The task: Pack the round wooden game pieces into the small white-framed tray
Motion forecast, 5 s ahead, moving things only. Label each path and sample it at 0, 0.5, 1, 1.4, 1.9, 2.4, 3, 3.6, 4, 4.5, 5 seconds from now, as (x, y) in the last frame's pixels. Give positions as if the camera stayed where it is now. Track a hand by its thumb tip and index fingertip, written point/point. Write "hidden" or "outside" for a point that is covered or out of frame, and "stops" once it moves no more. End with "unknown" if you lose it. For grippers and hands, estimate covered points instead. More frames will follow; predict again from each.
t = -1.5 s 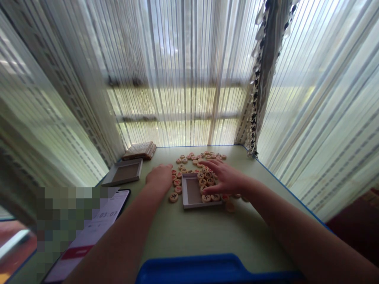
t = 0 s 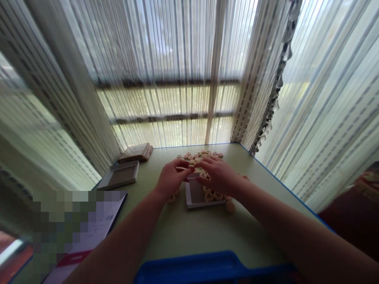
round wooden piece with red character: (192, 168) (193, 169) (190, 180) stops
round wooden piece with red character: hidden hidden hidden hidden hidden hidden hidden hidden (188, 156) (193, 158) (196, 180)
left hand: (194, 169)/(190, 166) (198, 171)/(192, 167) (183, 165)/(181, 172) (185, 166)/(183, 174) (185, 162)/(182, 172) (183, 161)/(181, 172) (180, 162)/(177, 168) (172, 157)/(177, 168) (170, 156)/(176, 167) (170, 156)/(176, 167) (178, 159)/(180, 169)
right hand: (197, 178)/(194, 168) (196, 174)/(194, 168) (190, 182)/(194, 180) (189, 181)/(191, 181) (189, 179)/(192, 177) (188, 179)/(191, 178) (187, 179)/(191, 179) (192, 165)/(192, 164) (187, 158)/(192, 156) (189, 161)/(186, 159) (194, 182)/(189, 182)

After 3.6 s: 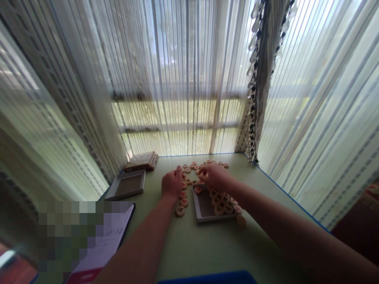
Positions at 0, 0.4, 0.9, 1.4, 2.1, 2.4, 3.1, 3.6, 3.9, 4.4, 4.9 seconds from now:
round wooden piece with red character: hidden (194, 167) (200, 169) (205, 191) hidden hidden hidden hidden hidden hidden hidden
left hand: (180, 167)/(184, 178) (178, 166)/(183, 177) (177, 166)/(182, 177) (186, 169)/(186, 180) (193, 174)/(190, 185) stops
right hand: (199, 176)/(198, 175) (193, 168)/(197, 166) (196, 172)/(192, 169) (203, 194)/(198, 194) (203, 198)/(201, 198) (202, 197)/(202, 200) (198, 197)/(199, 197) (199, 195)/(201, 194) (199, 195)/(199, 197) stops

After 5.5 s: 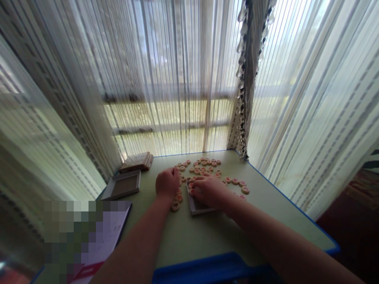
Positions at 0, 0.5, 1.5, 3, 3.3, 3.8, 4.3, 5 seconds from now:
left hand: (177, 167)/(177, 175) (179, 169)/(177, 177) (173, 167)/(174, 172) (174, 166)/(176, 172) (175, 167)/(176, 172) (181, 172)/(181, 170) (203, 182)/(199, 173) (197, 177)/(198, 166)
right hand: (191, 192)/(192, 192) (195, 190)/(194, 188) (184, 165)/(183, 160) (185, 170)/(184, 167) (185, 172)/(184, 169) (197, 167)/(196, 164) (205, 170)/(203, 169) (202, 170)/(198, 171)

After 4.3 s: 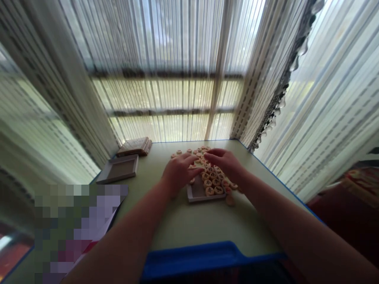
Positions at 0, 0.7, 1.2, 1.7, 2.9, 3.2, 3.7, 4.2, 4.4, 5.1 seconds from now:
round wooden piece with red character: (192, 181) (192, 181) (192, 181) (192, 181) (196, 189) (197, 188) (195, 186) (193, 182) stops
left hand: (202, 171)/(199, 161) (196, 165)/(199, 153) (194, 162)/(196, 159) (190, 164)/(192, 163) (196, 179)/(198, 181) (196, 182)/(199, 184) (199, 191)/(198, 191) (196, 187)/(197, 184) (194, 174)/(194, 172) (192, 173)/(192, 169)
right hand: (205, 158)/(203, 157) (203, 158)/(197, 159) (199, 163)/(197, 156) (197, 175)/(196, 172) (203, 178)/(201, 178) (204, 175)/(202, 176) (209, 172)/(203, 174) (209, 174)/(206, 175) (206, 172)/(205, 171) (200, 171)/(199, 167)

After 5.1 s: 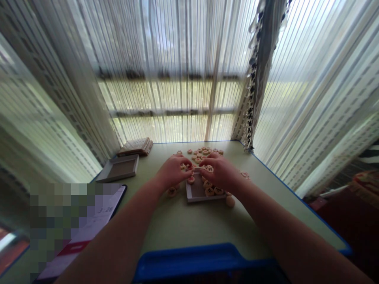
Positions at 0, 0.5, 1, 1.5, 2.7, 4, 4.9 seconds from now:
round wooden piece with red character: (197, 170) (197, 162) (198, 159) (197, 161) (190, 173) stops
left hand: (192, 172)/(193, 168) (196, 169)/(198, 160) (198, 165)/(199, 159) (196, 164)/(199, 160) (192, 182)/(194, 180) (193, 182)/(190, 180) (193, 179)/(192, 177)
right hand: (200, 170)/(199, 166) (199, 163)/(198, 161) (201, 158)/(199, 158) (199, 165)/(197, 160) (197, 177)/(192, 173) (197, 183)/(198, 182) (199, 182)/(198, 180)

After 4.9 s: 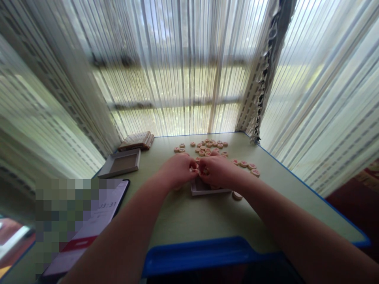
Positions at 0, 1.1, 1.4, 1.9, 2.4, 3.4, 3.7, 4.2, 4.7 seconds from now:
left hand: (198, 172)/(196, 170) (186, 159)/(189, 161) (185, 159)/(188, 161) (185, 156)/(187, 156) (179, 153)/(181, 152) (178, 154)/(177, 152) (177, 154)/(179, 156) (181, 158)/(182, 157) (184, 155)/(182, 149)
right hand: (204, 174)/(203, 173) (196, 167)/(192, 162) (197, 165)/(194, 163) (219, 150)/(209, 140) (224, 149)/(225, 146) (228, 146)/(225, 145) (215, 152)/(213, 151) (229, 154)/(221, 148) (218, 151)/(213, 145)

